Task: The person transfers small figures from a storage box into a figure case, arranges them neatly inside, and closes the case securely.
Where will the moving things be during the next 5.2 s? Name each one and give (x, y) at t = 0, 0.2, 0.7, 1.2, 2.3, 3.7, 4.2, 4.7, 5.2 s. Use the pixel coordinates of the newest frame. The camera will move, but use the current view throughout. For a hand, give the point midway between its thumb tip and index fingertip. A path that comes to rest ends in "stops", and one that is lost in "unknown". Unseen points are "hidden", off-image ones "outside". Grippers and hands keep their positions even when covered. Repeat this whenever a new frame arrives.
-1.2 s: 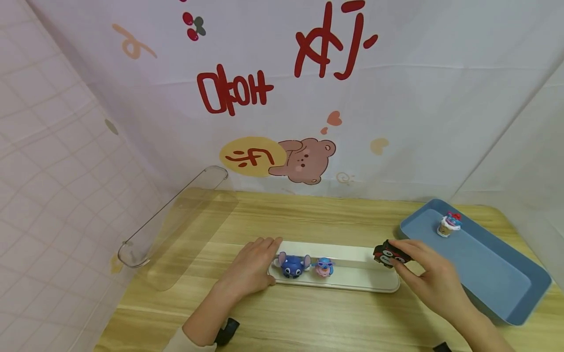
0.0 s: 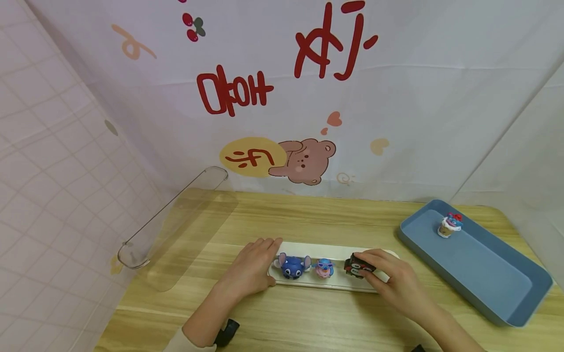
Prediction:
right hand: (358, 266) (355, 268) (351, 270) (347, 271) (347, 271) (443, 233) (459, 218) (454, 217) (451, 222)

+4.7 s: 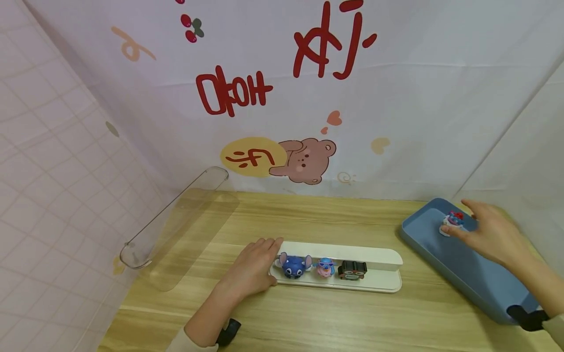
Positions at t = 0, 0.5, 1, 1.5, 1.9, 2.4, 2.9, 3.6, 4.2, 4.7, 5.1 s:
Stitch ice cream cone figure: (452, 223) (454, 222) (455, 222) (455, 221) (458, 218) (460, 213) (460, 214) (451, 226) (435, 239) (419, 248) (411, 254)
right hand: (456, 216) (453, 220) (455, 221) (456, 220) (457, 218) (463, 215) (464, 215) (456, 228) (439, 244) (424, 251) (411, 257)

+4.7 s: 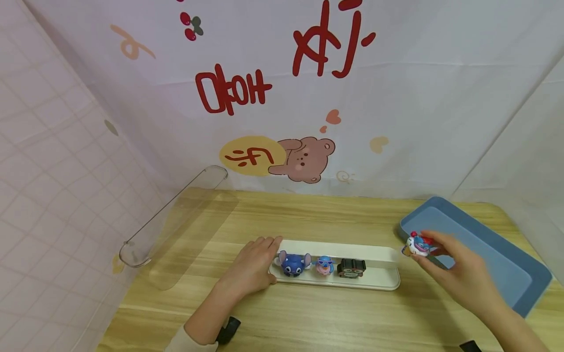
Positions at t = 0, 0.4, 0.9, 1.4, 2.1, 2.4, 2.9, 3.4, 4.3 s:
Stitch ice cream cone figure: (418, 245) (409, 251) (396, 259) (389, 263) (385, 268) stops
right hand: (423, 249) (409, 254) (399, 262) (392, 266) (385, 271) (385, 272) (384, 273) (380, 272) (386, 270)

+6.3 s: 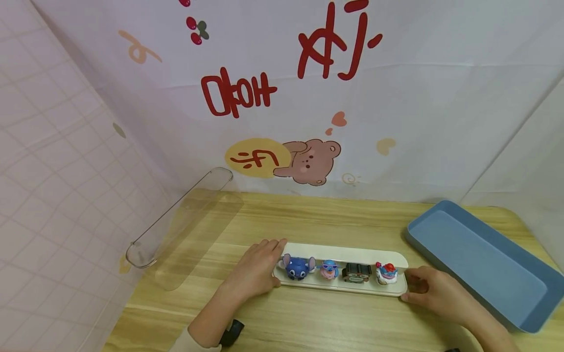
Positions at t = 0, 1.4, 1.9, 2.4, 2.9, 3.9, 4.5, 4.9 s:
clear plastic case cover: (185, 228) (185, 228) (185, 228) (185, 228) (184, 228) (189, 220) (202, 211) (216, 205)
left hand: (284, 264) (239, 235) (197, 219) (176, 227) (173, 230) (173, 227) (185, 221) (196, 215)

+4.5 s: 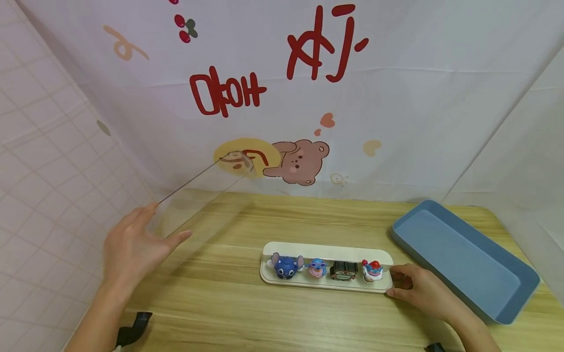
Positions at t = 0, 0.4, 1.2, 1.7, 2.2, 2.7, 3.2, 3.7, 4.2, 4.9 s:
clear plastic case cover: (190, 210) (205, 204) (247, 201) (269, 206) (290, 208) (322, 215) (335, 223) (341, 231) (346, 235) (346, 242)
left hand: (172, 221) (184, 215) (219, 205) (238, 208) (254, 207) (278, 213) (292, 219) (299, 224) (304, 228) (307, 231)

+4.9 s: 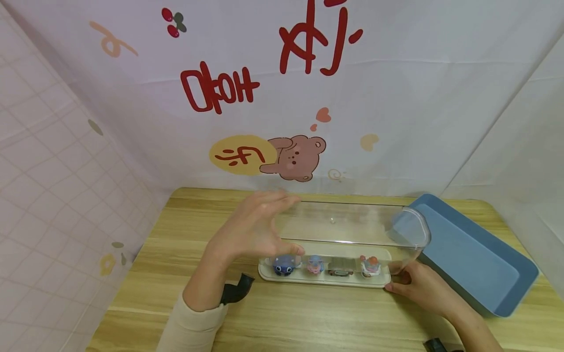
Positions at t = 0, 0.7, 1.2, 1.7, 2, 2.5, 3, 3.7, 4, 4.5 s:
clear plastic case cover: (342, 239) (339, 243) (338, 246) (338, 248) (338, 248) (337, 250) (336, 252) stops
left hand: (303, 229) (303, 234) (304, 237) (305, 239) (305, 239) (308, 241) (306, 244) stops

